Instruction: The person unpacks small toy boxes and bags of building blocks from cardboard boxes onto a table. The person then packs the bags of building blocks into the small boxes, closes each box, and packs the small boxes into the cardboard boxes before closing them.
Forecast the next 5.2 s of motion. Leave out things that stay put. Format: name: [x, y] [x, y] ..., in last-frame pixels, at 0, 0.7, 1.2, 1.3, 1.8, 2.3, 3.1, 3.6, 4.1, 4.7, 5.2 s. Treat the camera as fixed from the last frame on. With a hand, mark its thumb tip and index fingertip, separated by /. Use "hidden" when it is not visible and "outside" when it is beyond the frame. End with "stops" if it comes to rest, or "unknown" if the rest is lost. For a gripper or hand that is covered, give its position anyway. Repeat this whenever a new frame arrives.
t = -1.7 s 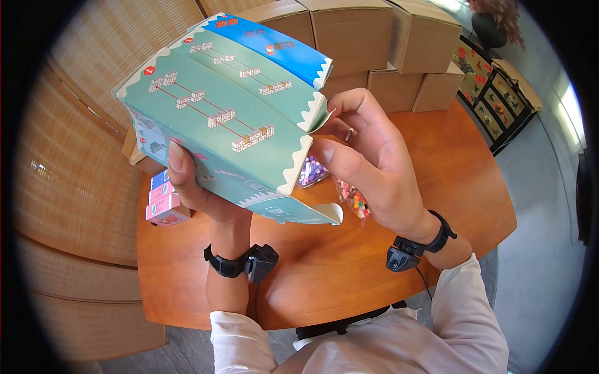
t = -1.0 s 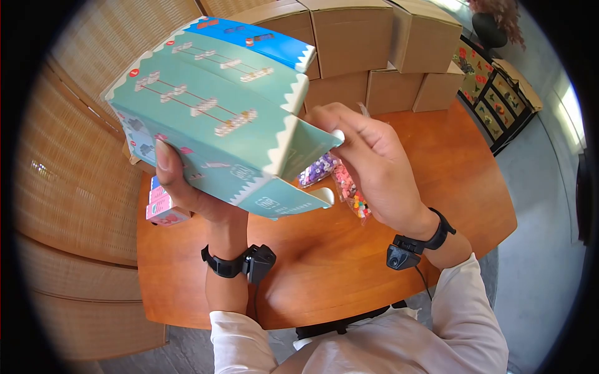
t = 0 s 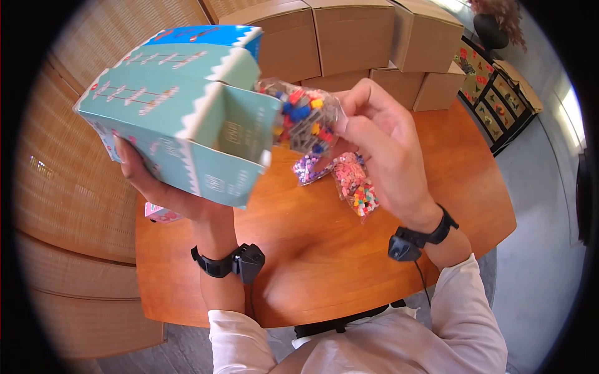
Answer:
pair of mint green toy boxes: [173, 112] [227, 110] [251, 123] [254, 122] [229, 123] [233, 124] [141, 134] [200, 255] [200, 270] [215, 274] [222, 279]
bright blue toy box: [206, 37] [282, 41] [312, 48] [338, 75] [303, 47] [299, 46] [187, 42] [164, 182] [181, 233] [207, 235] [216, 229]
bag of grey, blue, red and yellow blocks: [301, 118] [325, 201] stops
bag of lilac and blue blocks: hidden hidden hidden hidden hidden hidden [346, 127] [339, 164] stops
left hand: [131, 149]/[144, 104] [154, 132]/[185, 92] [226, 172]/[240, 147] [230, 172]/[244, 149] [183, 168]/[203, 129] [167, 169]/[177, 126] [143, 159]/[92, 153] [212, 291]/[154, 187] [208, 290]/[176, 247] [201, 277]/[182, 252] [222, 295]/[195, 260]
right hand: [338, 113]/[348, 121] [324, 111]/[314, 82] [323, 104]/[331, 89] [325, 102]/[329, 97] [333, 103]/[323, 80] [339, 124]/[301, 86] [364, 119]/[361, 126] [279, 258]/[261, 135] [225, 279]/[175, 222] [214, 244]/[211, 202] [229, 244]/[216, 214]

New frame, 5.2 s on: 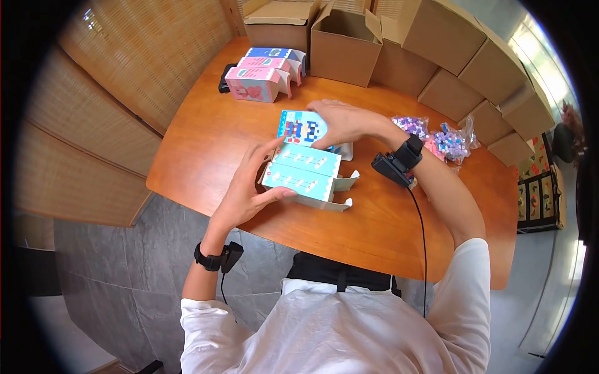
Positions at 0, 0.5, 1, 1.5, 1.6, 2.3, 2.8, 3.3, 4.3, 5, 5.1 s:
pair of mint green toy boxes: [304, 174] [306, 178] [298, 198] [295, 211] [305, 216] [297, 138] [258, 127] [227, 99] [245, 94] stops
bright blue toy box: [304, 128] [299, 124] [298, 149] [288, 174] [288, 173] [263, 175] [255, 164] [214, 127] [231, 124] stops
left hand: [294, 191]/[285, 140] [266, 176]/[277, 155] [270, 213]/[278, 180] [276, 197]/[271, 166] [271, 188]/[285, 165] [277, 207]/[252, 160] [256, 184]/[218, 139] [226, 146]/[204, 112] [239, 100]/[223, 48] [418, 35]/outside [424, 27]/outside
right hand: [314, 148]/[309, 116] [309, 114]/[306, 124] [303, 161]/[299, 146] [293, 190]/[285, 166] [293, 191]/[282, 165] [285, 197]/[263, 146] [273, 175]/[257, 118] [231, 141]/[222, 100] [299, 93]/[301, 47] [438, 42]/[450, 2] [450, 24]/outside

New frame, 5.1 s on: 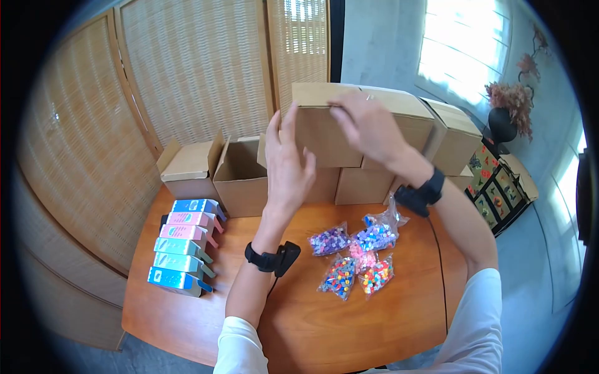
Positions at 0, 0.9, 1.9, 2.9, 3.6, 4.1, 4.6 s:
brown cardboard box: [323, 129] [322, 127] [309, 127] [299, 127] stops
left hand: [302, 147]/[292, 104] [292, 140]/[299, 111] [292, 137]/[295, 106] [290, 133]/[287, 102] [292, 136]/[289, 105] stops
right hand: [328, 127]/[329, 91] [338, 70]/[328, 57] [320, 84]/[310, 82] [302, 117]/[317, 118] [317, 120]/[325, 123] [312, 114]/[321, 118] [307, 111]/[317, 116]

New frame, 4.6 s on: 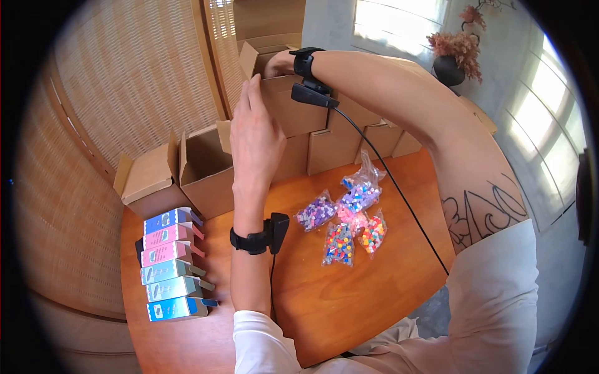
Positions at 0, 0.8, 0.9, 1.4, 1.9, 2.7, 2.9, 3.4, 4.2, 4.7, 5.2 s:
dark blue toy box: hidden hidden hidden hidden hidden hidden [264, 52] [272, 18] [327, 163] [237, 171] [280, 166]
dark blue toy box: hidden hidden hidden hidden hidden hidden [293, 59] [313, 43] [376, 222] [304, 171] [347, 176]
pink toy box: hidden hidden hidden hidden hidden hidden [308, 48] [339, 39] [388, 146] [323, 132] [345, 126]
right hand: [258, 88]/[269, 90] [266, 89]/[271, 90] [267, 88]/[272, 89] [286, 90]/[298, 92] [275, 87]/[286, 93] [240, 68]/[261, 67] [252, 68]/[272, 57] [281, 6]/[296, 14] [370, 199]/[344, 125] [378, 204]/[383, 175] [358, 181]/[359, 166]

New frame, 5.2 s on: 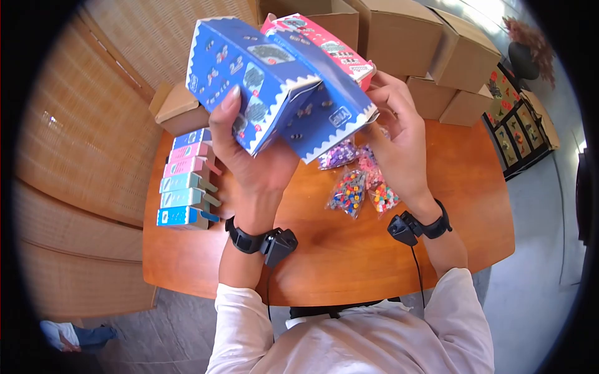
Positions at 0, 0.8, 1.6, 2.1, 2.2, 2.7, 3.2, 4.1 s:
dark blue toy box: [248, 84] [228, 85] [302, 102] [272, 97] [272, 93] [211, 89] [302, 95] [291, 106]
dark blue toy box: [328, 103] [305, 94] [339, 60] [350, 98] [352, 99] [304, 90] [310, 73] [321, 42]
pink toy box: [328, 49] [301, 46] [321, 30] [285, 21] [285, 22] [236, 28] [237, 33] [341, 50]
left hand: [221, 99]/[252, 61] [202, 89]/[233, 57] [328, 140]/[321, 104] [306, 134]/[294, 99] [304, 132]/[295, 99] [227, 99]/[220, 75] [346, 128]/[320, 94] [318, 131]/[310, 96]
right hand: [349, 114]/[356, 100] [368, 142]/[370, 122] [359, 141]/[350, 103] [381, 120]/[354, 107] [373, 132]/[348, 112] [356, 139]/[359, 140] [360, 148]/[346, 128] [373, 139]/[381, 100]

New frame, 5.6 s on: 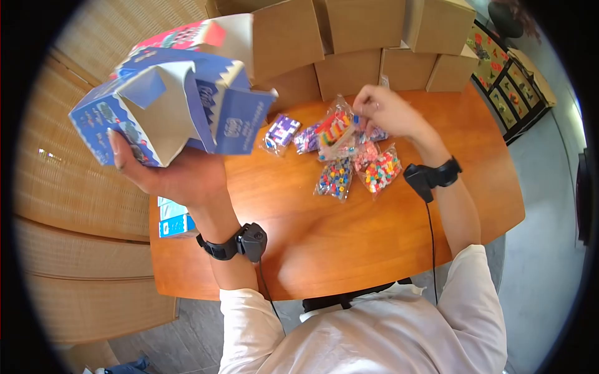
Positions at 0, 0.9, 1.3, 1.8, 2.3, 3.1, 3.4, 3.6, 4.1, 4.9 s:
dark blue toy box: [136, 117] [202, 148] [243, 250] [230, 263] [214, 274] [221, 285] [223, 278] [225, 279] [219, 277] [219, 277]
dark blue toy box: [211, 93] [279, 160] [273, 230] [266, 251] [259, 258] [234, 262] [225, 247] [225, 239] [229, 250] [227, 228]
pink toy box: [187, 39] [264, 93] [246, 201] [263, 199] [262, 149] [265, 155] [265, 154] [267, 154] [267, 153] [270, 148]
bag of red and yellow blocks: [334, 126] [315, 122] [306, 121] [306, 121] hidden hidden hidden hidden hidden hidden
left hand: [109, 143]/[129, 99] [184, 168]/[214, 120] [254, 269]/[213, 227] [256, 277]/[270, 255] [247, 270]/[261, 243] [218, 291]/[215, 253] [229, 289]/[209, 250] [229, 292]/[208, 248] [228, 285]/[210, 246] [217, 245]/[213, 222]
right hand: [353, 106]/[356, 111] [316, 144]/[305, 116] [287, 202]/[278, 189] [298, 192]/[295, 186] [309, 142]/[300, 136] [317, 146]/[307, 139] [319, 146]/[309, 137] [318, 148]/[309, 140] [319, 149]/[309, 141] [328, 143]/[316, 133]

